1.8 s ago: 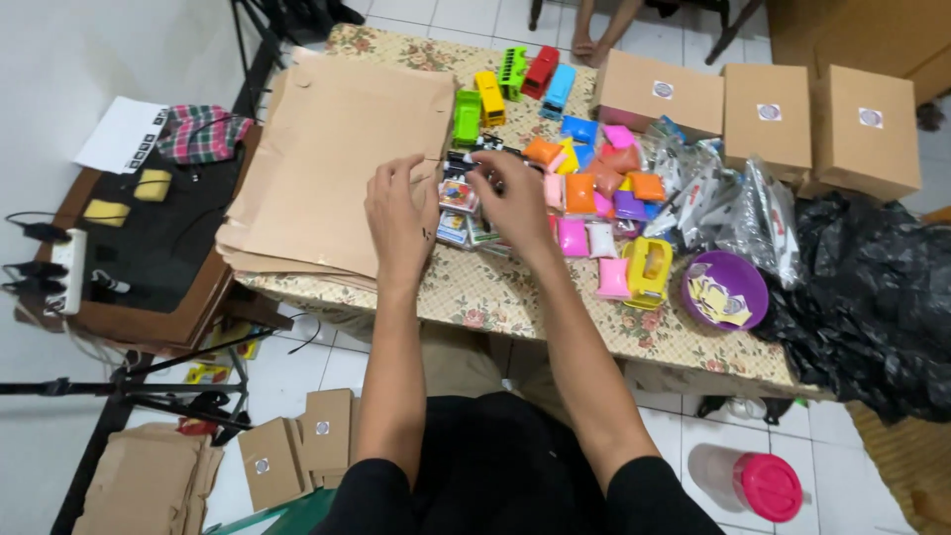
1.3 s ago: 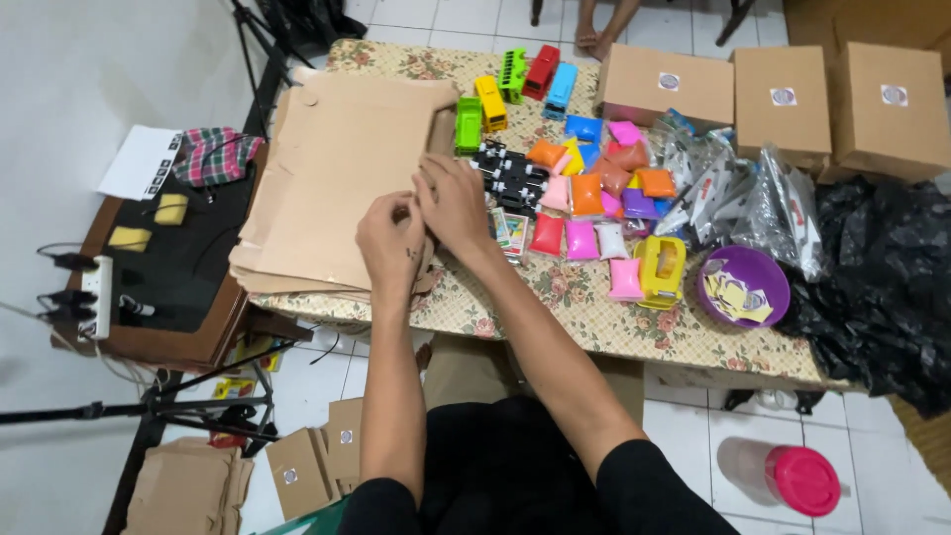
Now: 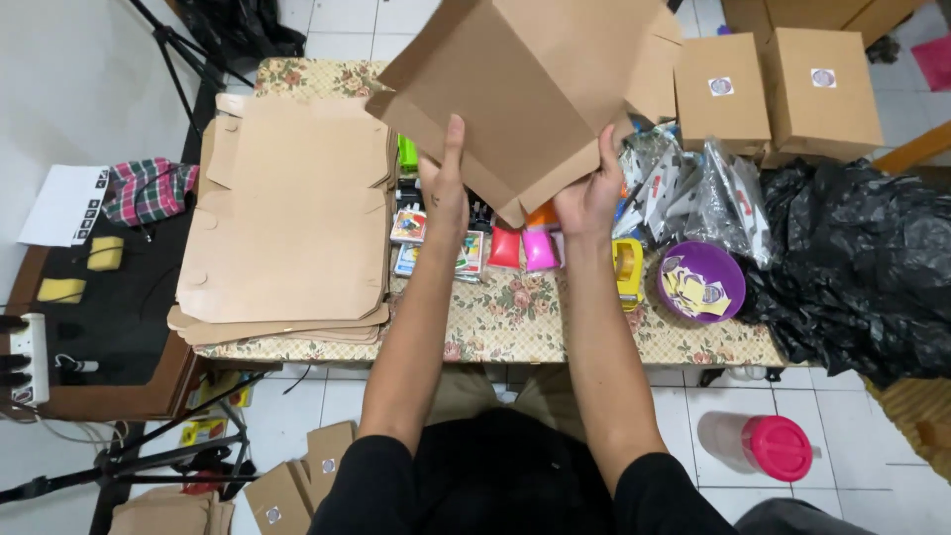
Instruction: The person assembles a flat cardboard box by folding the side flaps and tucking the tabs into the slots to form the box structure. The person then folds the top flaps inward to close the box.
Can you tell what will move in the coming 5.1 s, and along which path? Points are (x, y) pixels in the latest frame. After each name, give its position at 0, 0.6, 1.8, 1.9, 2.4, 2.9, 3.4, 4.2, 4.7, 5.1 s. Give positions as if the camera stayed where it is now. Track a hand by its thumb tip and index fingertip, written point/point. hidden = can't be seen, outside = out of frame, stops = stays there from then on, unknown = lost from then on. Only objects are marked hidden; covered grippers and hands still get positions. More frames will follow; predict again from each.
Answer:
brown cardboard box blank: (532, 82) (540, 78) (458, 84) (444, 90) (446, 114) (451, 118) (452, 127) (460, 115) (494, 115) (486, 120)
left hand: (461, 118)/(432, 119) (442, 137)/(446, 103) (465, 129)/(476, 129) (449, 140)/(461, 136) (481, 147)/(473, 144) (470, 147)/(470, 140) (449, 137)/(445, 143) (439, 140)/(440, 137) (399, 132)/(417, 134) (370, 112)/(373, 115)
right hand: (612, 128)/(603, 110) (572, 137)/(576, 146) (520, 142)/(532, 121) (508, 153)/(529, 121) (525, 141)/(522, 138) (521, 139)/(518, 138) (528, 144)/(526, 136) (549, 136)/(541, 141) (546, 143)/(514, 158) (523, 151)/(504, 163)

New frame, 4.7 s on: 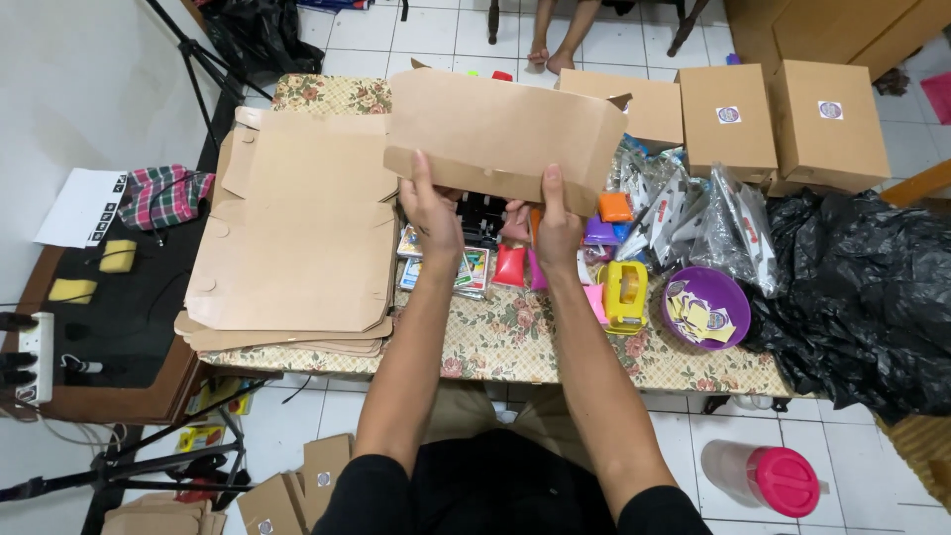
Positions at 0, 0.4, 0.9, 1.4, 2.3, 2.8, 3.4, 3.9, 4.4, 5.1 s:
brown cardboard box blank: (502, 138) (492, 141) (507, 138) (517, 135) (469, 143) (503, 122) (488, 129) (479, 114) (437, 111) (454, 112)
left hand: (411, 156)/(428, 158) (384, 136)/(386, 138) (422, 155)/(442, 163) (442, 157)/(460, 161) (433, 143)/(417, 149) (388, 163)/(413, 126) (406, 164)/(420, 148) (401, 157)/(425, 127) (408, 145)/(388, 128) (453, 140)/(439, 137)
right hand: (554, 172)/(522, 185) (532, 178)/(513, 189) (557, 173)/(548, 173) (562, 171)/(518, 200) (586, 168)/(553, 146) (563, 168)/(578, 151) (579, 178)/(572, 159) (499, 181)/(511, 170) (509, 180)/(535, 137) (530, 165)/(583, 148)

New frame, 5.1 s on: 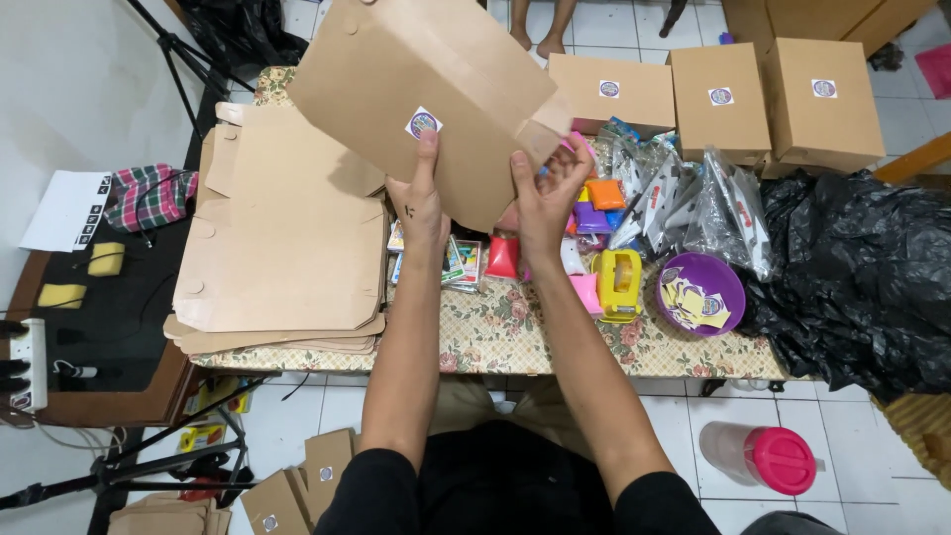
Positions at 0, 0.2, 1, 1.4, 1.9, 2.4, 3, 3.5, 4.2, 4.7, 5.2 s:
brown cardboard box blank: (431, 101) (445, 98) (480, 98) (478, 103) (490, 99) (513, 97) (540, 102) (532, 128) (512, 159) (484, 128) (429, 117)
left hand: (431, 131)/(418, 128) (442, 136)/(436, 131) (462, 147)/(452, 137) (451, 147)/(448, 138) (456, 146)/(452, 140) (437, 142)/(437, 139) (442, 133)/(441, 125) (455, 153)/(428, 132) (434, 139)/(455, 130) (445, 154)/(429, 132) (423, 127)/(416, 141)
right hand: (512, 153)/(567, 134) (523, 157)/(514, 158) (564, 151)/(563, 143) (575, 150)/(575, 138) (556, 146)/(570, 145) (585, 147)/(588, 144) (594, 148)/(599, 148) (578, 152)/(598, 151) (559, 147)/(564, 142) (558, 147)/(557, 131) (536, 150)/(550, 122)

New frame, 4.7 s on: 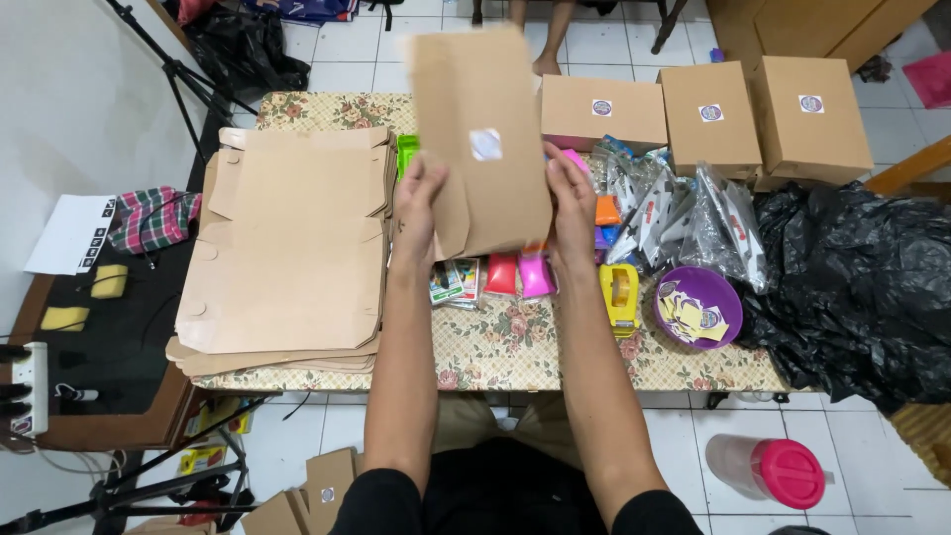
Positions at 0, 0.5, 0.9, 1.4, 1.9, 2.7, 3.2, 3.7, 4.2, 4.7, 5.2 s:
brown cardboard box blank: (481, 144) (427, 134) (458, 125) (459, 121) (456, 124) (498, 125) (548, 129) (533, 151) (510, 157) (487, 151) (511, 140)
left hand: (443, 169)/(428, 148) (421, 144)/(415, 158) (474, 167)/(460, 160) (427, 154)/(431, 151) (408, 153)/(413, 152) (388, 154)/(383, 146) (453, 160)/(451, 150) (445, 155)/(427, 144) (460, 166)/(433, 123) (488, 171)/(451, 127) (521, 196)/(472, 125)
right hand: (554, 162)/(552, 147) (532, 165)/(545, 138) (530, 172)/(539, 161) (521, 174)/(532, 167) (537, 164)/(541, 161) (554, 163)/(551, 161) (587, 162)/(588, 158) (576, 160)/(588, 151) (563, 158)/(572, 141) (517, 177)/(512, 156) (554, 160)/(542, 145)

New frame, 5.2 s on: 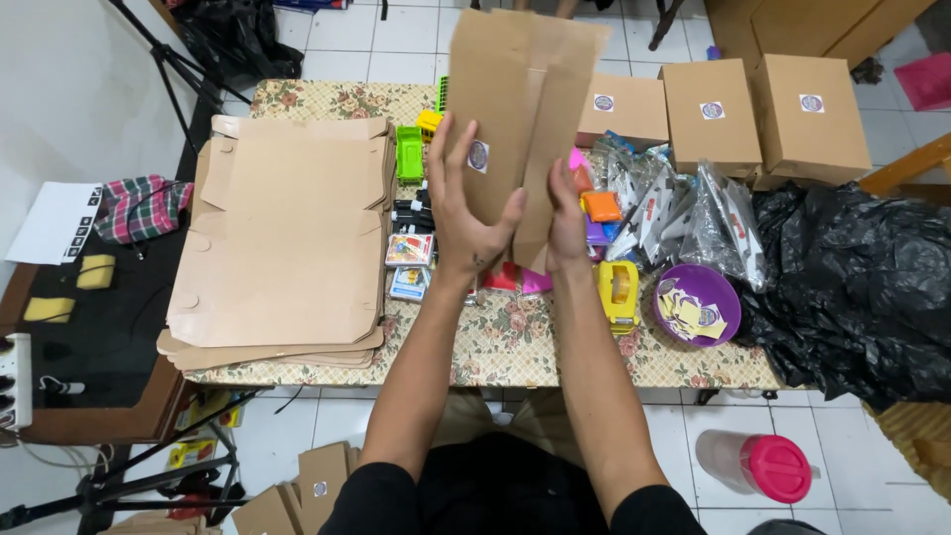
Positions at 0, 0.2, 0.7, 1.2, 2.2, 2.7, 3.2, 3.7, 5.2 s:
brown cardboard box blank: (517, 137) (520, 142) (520, 159) (487, 155) (505, 150) (507, 140) (515, 139) (489, 172) (512, 141)
left hand: (527, 194)/(479, 121) (476, 193)/(443, 114) (468, 191)/(480, 124) (440, 176)/(438, 157) (483, 174)/(477, 168) (494, 173)/(460, 140) (441, 154)/(440, 134) (454, 168)/(443, 152) (428, 158)/(445, 153)
right hand: (559, 158)/(547, 142) (561, 158)/(561, 139) (544, 168)/(534, 146) (523, 170)/(571, 116) (529, 169)/(543, 146) (537, 170)/(530, 167) (537, 164)/(538, 162) (505, 182)/(515, 183) (532, 168)/(535, 161)

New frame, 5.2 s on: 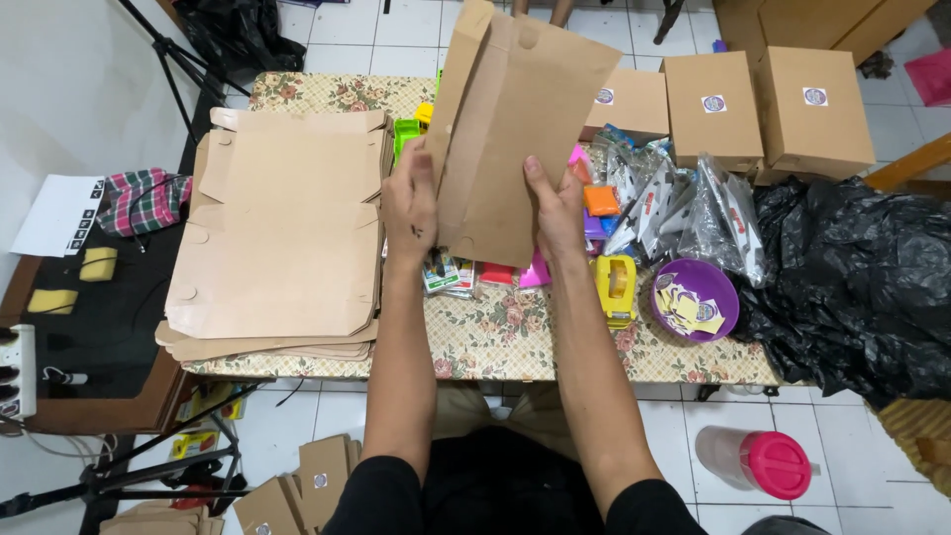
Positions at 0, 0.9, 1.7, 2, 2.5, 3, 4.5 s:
brown cardboard box blank: (508, 134) (479, 182) (439, 118) (483, 112) (480, 111) (495, 148) (470, 225)
left hand: (421, 151)/(440, 146) (443, 151)/(414, 127) (394, 143)/(369, 118) (414, 131)/(386, 110) (417, 134)/(402, 124) (302, 176)/(360, 108) (403, 145)/(408, 131)
right hand: (528, 160)/(532, 153) (513, 170)/(515, 170) (475, 196)/(495, 124) (601, 149)/(590, 110) (631, 160)/(612, 113) (623, 150)/(608, 137) (465, 182)/(466, 160)

